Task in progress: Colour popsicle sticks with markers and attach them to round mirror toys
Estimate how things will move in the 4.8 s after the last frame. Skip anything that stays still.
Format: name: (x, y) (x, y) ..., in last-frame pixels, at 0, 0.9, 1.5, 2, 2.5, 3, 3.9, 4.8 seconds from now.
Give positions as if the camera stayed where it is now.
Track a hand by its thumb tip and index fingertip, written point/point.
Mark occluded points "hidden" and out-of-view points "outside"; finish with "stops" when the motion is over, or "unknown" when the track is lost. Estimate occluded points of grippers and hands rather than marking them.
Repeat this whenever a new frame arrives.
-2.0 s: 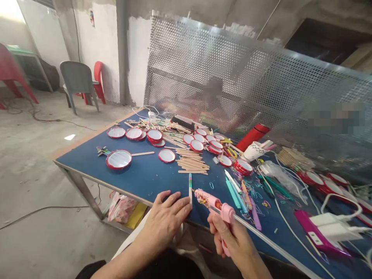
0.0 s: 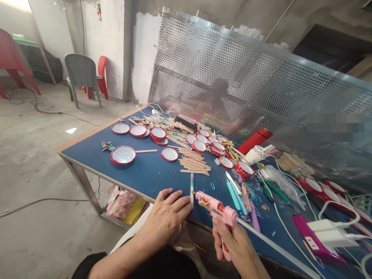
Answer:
pink hot glue gun: (219, 209) (221, 216) (223, 222) (224, 226) (221, 217) (219, 205) (221, 218) (221, 221)
right hand: (211, 213)/(216, 238) (214, 221)/(213, 235) (214, 228)/(216, 245) (215, 235)/(220, 258) (212, 223)/(213, 238) (212, 210)/(213, 230) (213, 223)/(215, 241) (213, 227)/(215, 246)

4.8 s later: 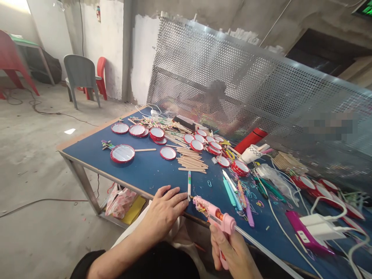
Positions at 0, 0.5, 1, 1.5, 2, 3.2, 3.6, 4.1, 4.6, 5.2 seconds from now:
pink hot glue gun: (217, 215) (223, 217) (230, 218) (239, 208) (278, 153) hidden (275, 219) (271, 219) (270, 223) (270, 223)
left hand: (184, 209)/(190, 203) (184, 209)/(190, 203) (185, 209)/(189, 202) (184, 207)/(189, 201) (183, 207)/(189, 201) (183, 201)/(188, 196) (187, 203)/(189, 197) (184, 202)/(189, 199) (184, 207)/(187, 201) (179, 184)/(180, 194)

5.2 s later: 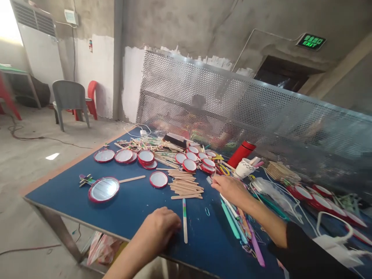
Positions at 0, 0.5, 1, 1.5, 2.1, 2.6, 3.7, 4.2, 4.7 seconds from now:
left hand: (173, 221)/(176, 235) (174, 222)/(174, 237) (175, 226)/(177, 235) (174, 229)/(181, 239) (173, 228)/(179, 239) (174, 228)/(179, 239) (173, 220)/(170, 233) (173, 221)/(160, 235) (168, 218)/(165, 231)
right hand: (213, 183)/(214, 187) (226, 196)/(227, 199) (219, 188)/(219, 192) (205, 192)/(205, 197) (192, 208)/(179, 205) (192, 211)/(180, 207) (212, 179)/(213, 184) (225, 178)/(231, 179) (227, 177)/(232, 178)

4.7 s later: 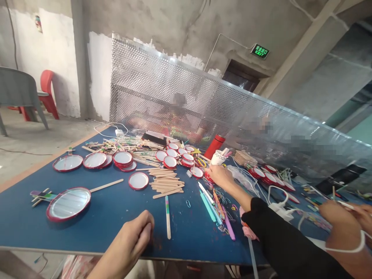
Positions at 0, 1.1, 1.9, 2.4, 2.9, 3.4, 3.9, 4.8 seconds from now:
red-rimmed round lid with rubber band strings: (212, 175) (212, 175) (207, 175) (183, 207) (137, 262) (153, 252) (169, 240) (174, 233)
left hand: (151, 223)/(148, 237) (147, 225)/(150, 240) (145, 230)/(152, 238) (153, 225)/(154, 228) (155, 227)/(149, 235) (163, 246)/(155, 241) (161, 236)/(162, 242) (156, 229)/(158, 242)
right hand: (205, 171)/(209, 171) (207, 165)/(209, 162) (204, 174)/(206, 165) (180, 208)/(184, 179) (155, 234)/(168, 202) (162, 244)/(171, 213) (172, 272)/(176, 228) unknown

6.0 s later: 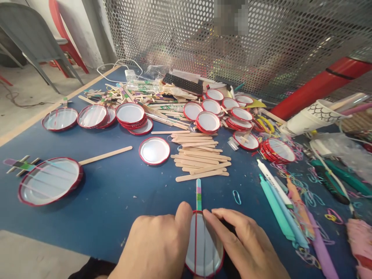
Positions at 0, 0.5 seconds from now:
left hand: (172, 233)/(181, 232) (174, 213)/(177, 227)

